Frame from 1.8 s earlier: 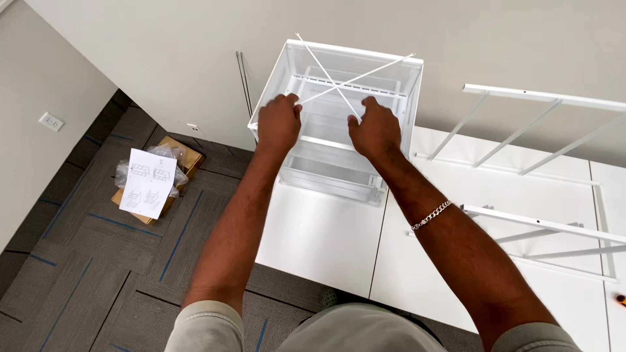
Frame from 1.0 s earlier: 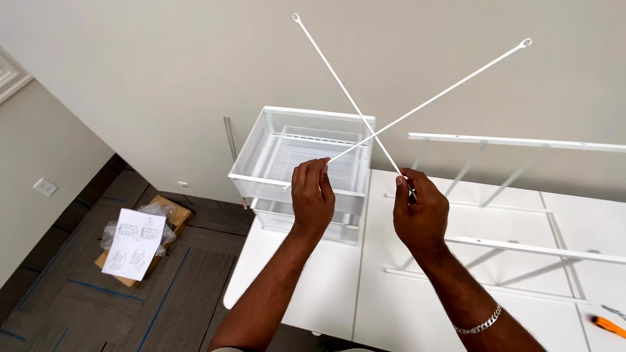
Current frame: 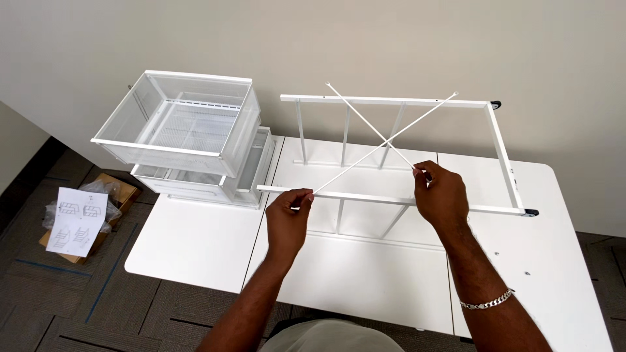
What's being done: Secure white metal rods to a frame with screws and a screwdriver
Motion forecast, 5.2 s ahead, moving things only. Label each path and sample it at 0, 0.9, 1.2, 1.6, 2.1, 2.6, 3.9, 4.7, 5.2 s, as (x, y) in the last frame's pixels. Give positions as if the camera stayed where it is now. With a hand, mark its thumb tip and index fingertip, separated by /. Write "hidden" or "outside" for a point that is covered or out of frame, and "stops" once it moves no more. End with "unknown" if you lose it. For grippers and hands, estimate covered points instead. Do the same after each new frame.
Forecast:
orange-handled screwdriver: (493, 280) (493, 280) (493, 280) (493, 280) (493, 280) (493, 280) (474, 292) (487, 271) (403, 270)
small silver screw: (497, 253) (497, 253) (497, 253) (497, 253) (497, 253) (497, 253) hidden (422, 261) (326, 247)
left hand: (309, 199)/(313, 193) (313, 199)/(316, 194) (314, 200)/(319, 193) (316, 198)/(320, 193) (315, 197)/(320, 190) (407, 244)/(412, 236) (531, 264)/(533, 264) (421, 262)/(424, 253) (322, 251)/(326, 243)
right hand: (422, 174)/(416, 169) (414, 177)/(410, 172) (414, 176)/(410, 172) (415, 171)/(411, 167) (414, 167)/(416, 157) (610, 217)/(606, 212) (456, 295)/(454, 293) (512, 274)/(531, 254) (400, 274)/(430, 268)

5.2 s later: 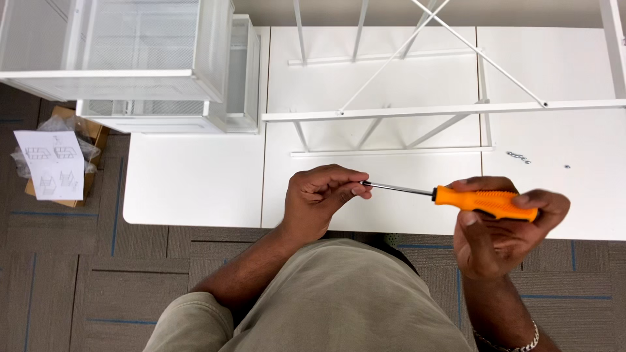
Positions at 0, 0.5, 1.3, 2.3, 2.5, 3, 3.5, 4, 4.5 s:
orange-handled screwdriver: (462, 198) (456, 175) (468, 122) (415, 93) (412, 93) (366, 78) (344, 60) (341, 74) (335, 73)
small silver screw: (363, 183) (361, 152) (376, 119) (341, 107) (340, 107) (333, 110) (334, 111) hidden hidden
left hand: (360, 189)/(365, 180) (351, 172)/(351, 140) (337, 114)/(340, 107) (342, 115)/(340, 107) (342, 116)/(339, 108) (341, 117)/(338, 110) (341, 113)/(332, 94) (342, 95)/(338, 99) (345, 86)/(339, 72)
right hand: (469, 210)/(521, 204) (463, 186)/(523, 169) (479, 128)/(527, 108) (422, 98)/(467, 61) (417, 97)/(461, 58) (367, 90)/(369, 37) (337, 77)/(342, 27) (340, 60)/(305, 46) (297, 51)/(363, 57)

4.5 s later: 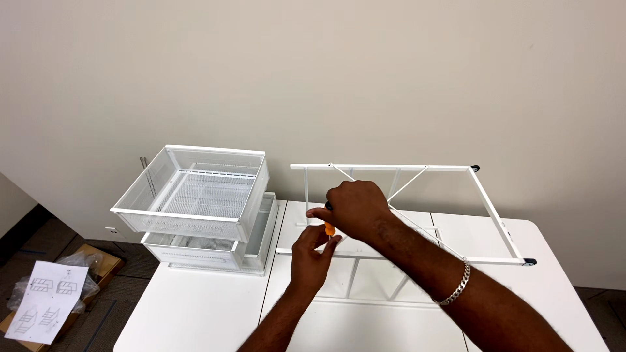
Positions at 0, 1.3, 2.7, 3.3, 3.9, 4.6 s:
orange-handled screwdriver: (330, 228) (323, 217) (329, 226) (329, 224) (329, 228) (420, 228)
left hand: (336, 236)/(333, 228) (326, 231)/(325, 220) (329, 232)/(331, 215) (330, 231)/(327, 209) (335, 236)/(323, 211) (348, 263)/(347, 251)
right hand: (308, 213)/(346, 219) (315, 215)/(327, 208) (324, 221)/(323, 200) (327, 220)/(327, 212) (321, 225)/(326, 214) (437, 215)/(444, 198)

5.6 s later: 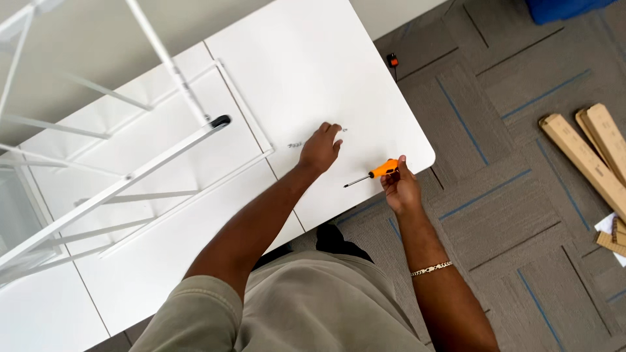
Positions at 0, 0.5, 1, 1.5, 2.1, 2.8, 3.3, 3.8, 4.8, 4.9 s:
orange-handled screwdriver: (377, 172) (398, 158) (384, 112) (377, 112) (359, 121) (351, 118) (358, 114) (371, 99) (163, 116) (157, 117)
small silver screw: (345, 130) (343, 119) (320, 109) (317, 116) (308, 118) (303, 120) (299, 116) (308, 107) (120, 170) (118, 172)
left hand: (338, 142)/(338, 130) (342, 129)/(344, 120) (313, 108)/(317, 103) (311, 112)/(316, 109) (301, 115)/(307, 114) (297, 115)/(302, 115) (286, 110)/(300, 111) (265, 176)/(263, 161) (150, 168)/(148, 154) (150, 169)/(148, 155)
right hand: (404, 157)/(388, 162) (428, 146)/(413, 155) (430, 105)/(415, 106) (426, 108)/(417, 99) (392, 128)/(392, 119) (385, 115)/(384, 112) (401, 102)/(395, 104) (421, 83)/(403, 81) (170, 65)/(179, 60) (162, 67)/(173, 64)

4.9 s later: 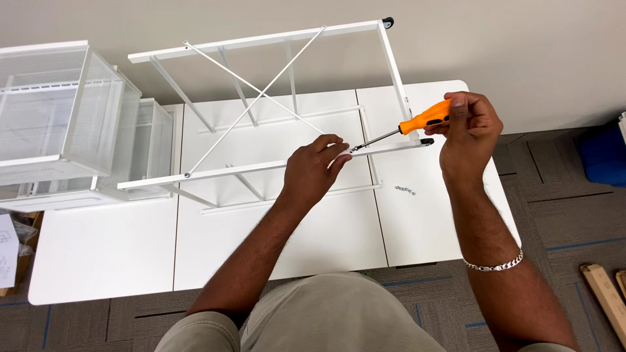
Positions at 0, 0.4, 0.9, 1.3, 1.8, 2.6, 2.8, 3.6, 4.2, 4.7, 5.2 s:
orange-handled screwdriver: (412, 124) (408, 126) (403, 126) (375, 128) (359, 120) (355, 135) (357, 133) (368, 124) (359, 130) (351, 116) (358, 121)
left hand: (345, 158)/(346, 148) (346, 158)/(346, 148) (345, 156)/(346, 148) (344, 157)/(346, 148) (345, 155)/(346, 149) (348, 152)/(348, 146) (349, 151)/(347, 146) (351, 155)/(350, 143) (364, 152)/(352, 129) (352, 128)/(357, 132) (353, 127)/(353, 121)
right hand: (462, 97)/(447, 98) (454, 99)/(444, 98) (437, 101)/(431, 95) (375, 120)/(381, 100) (349, 114)/(356, 95) (337, 107)/(360, 105) (345, 120)/(362, 111) (366, 119)/(383, 108) (339, 111)/(376, 103) (347, 124)/(357, 97) (353, 120)/(351, 93)

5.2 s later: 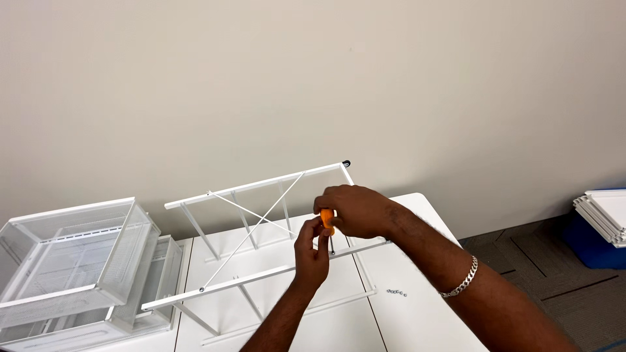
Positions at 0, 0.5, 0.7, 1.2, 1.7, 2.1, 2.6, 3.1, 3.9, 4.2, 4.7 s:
orange-handled screwdriver: (329, 224) (329, 226) (328, 228) (325, 221) (327, 228) (325, 228) (328, 228) (325, 226) (319, 223) (368, 195) (381, 197)
left hand: (328, 230)/(327, 226) (327, 233)/(331, 222) (333, 232)/(321, 218) (328, 233)/(328, 219) (326, 233)/(329, 220) (327, 234)/(324, 216) (332, 236)/(316, 215) (332, 236)/(313, 217) (326, 240)/(309, 219) (312, 276)/(302, 262) (260, 294)/(260, 284)
right hand: (323, 222)/(320, 205) (326, 219)/(324, 217) (311, 216)/(332, 209) (318, 219)/(324, 214) (326, 221)/(320, 218) (323, 223)/(315, 214) (324, 225)/(320, 219) (322, 223)/(320, 216) (317, 223)/(317, 218) (357, 189)/(354, 174) (362, 181)/(363, 183)

